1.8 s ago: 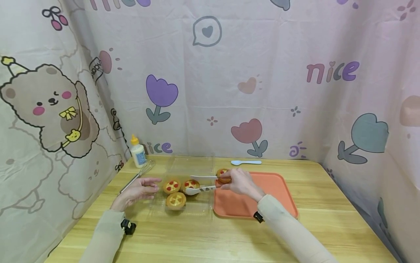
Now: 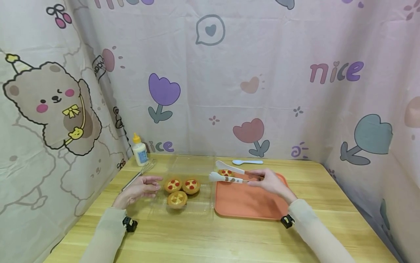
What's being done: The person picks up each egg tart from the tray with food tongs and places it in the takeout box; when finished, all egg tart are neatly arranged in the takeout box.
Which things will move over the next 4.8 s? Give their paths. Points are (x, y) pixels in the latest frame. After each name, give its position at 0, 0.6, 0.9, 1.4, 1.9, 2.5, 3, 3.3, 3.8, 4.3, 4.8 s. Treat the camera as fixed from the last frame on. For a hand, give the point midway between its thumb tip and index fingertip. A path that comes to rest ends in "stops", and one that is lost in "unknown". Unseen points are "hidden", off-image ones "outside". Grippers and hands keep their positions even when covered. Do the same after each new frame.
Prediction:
white-tipped food tongs: (241, 177) (250, 175) (250, 176) (249, 178) (248, 178) (249, 177) (248, 175) (246, 176) (243, 176) (236, 181) (233, 185)
egg tart with red topping: (226, 175) (226, 175) (226, 175) (226, 175) (226, 175) (225, 174) (224, 171) (221, 171) (216, 171) (209, 179) (206, 186)
right hand: (243, 180) (252, 177) (252, 178) (251, 181) (248, 181) (249, 180) (250, 178) (247, 179) (244, 179) (238, 184) (235, 187)

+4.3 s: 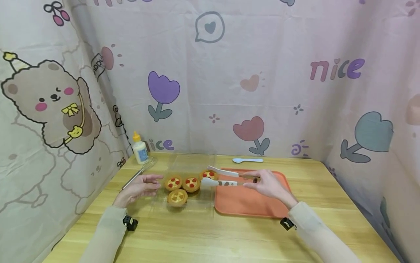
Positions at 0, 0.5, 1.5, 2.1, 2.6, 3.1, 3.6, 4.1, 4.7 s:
white-tipped food tongs: (236, 179) (233, 183) (225, 186) (223, 186) (226, 185) (232, 184) (240, 181) (254, 180) (273, 179)
egg tart with red topping: (209, 178) (206, 185) (200, 195) stops
right hand: (238, 182) (235, 185) (225, 190) (222, 190) (224, 188) (232, 187) (243, 185) (257, 187) (277, 186)

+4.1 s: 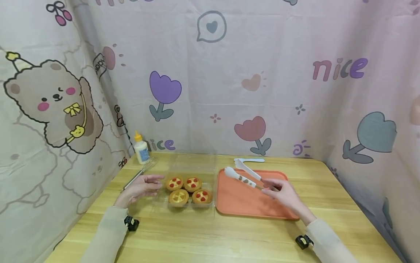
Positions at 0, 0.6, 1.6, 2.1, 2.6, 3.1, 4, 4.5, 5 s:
white-tipped food tongs: (255, 180) (275, 180) (297, 180) (307, 183) (307, 187) stops
left hand: (155, 183) (156, 183) (155, 183) (155, 183) (155, 183) (155, 183) (156, 181) (158, 174) (159, 168)
right hand: (259, 187) (279, 186) (301, 187) (309, 189) (309, 194) (307, 195) (297, 188) (273, 184) (238, 185)

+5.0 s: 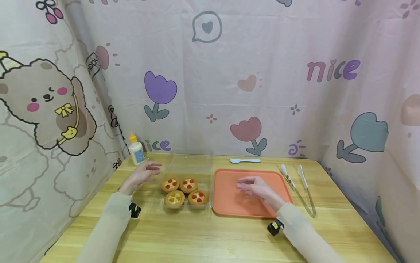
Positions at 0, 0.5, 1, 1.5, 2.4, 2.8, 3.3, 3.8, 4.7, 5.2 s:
left hand: (155, 169) (156, 167) (158, 166) (159, 164) (158, 162) (155, 163) (155, 167) (151, 167) (149, 181) (146, 188)
right hand: (235, 185) (216, 176) (211, 170) (209, 165) (208, 161) (207, 159) (207, 162) (207, 169) (205, 185) (206, 191)

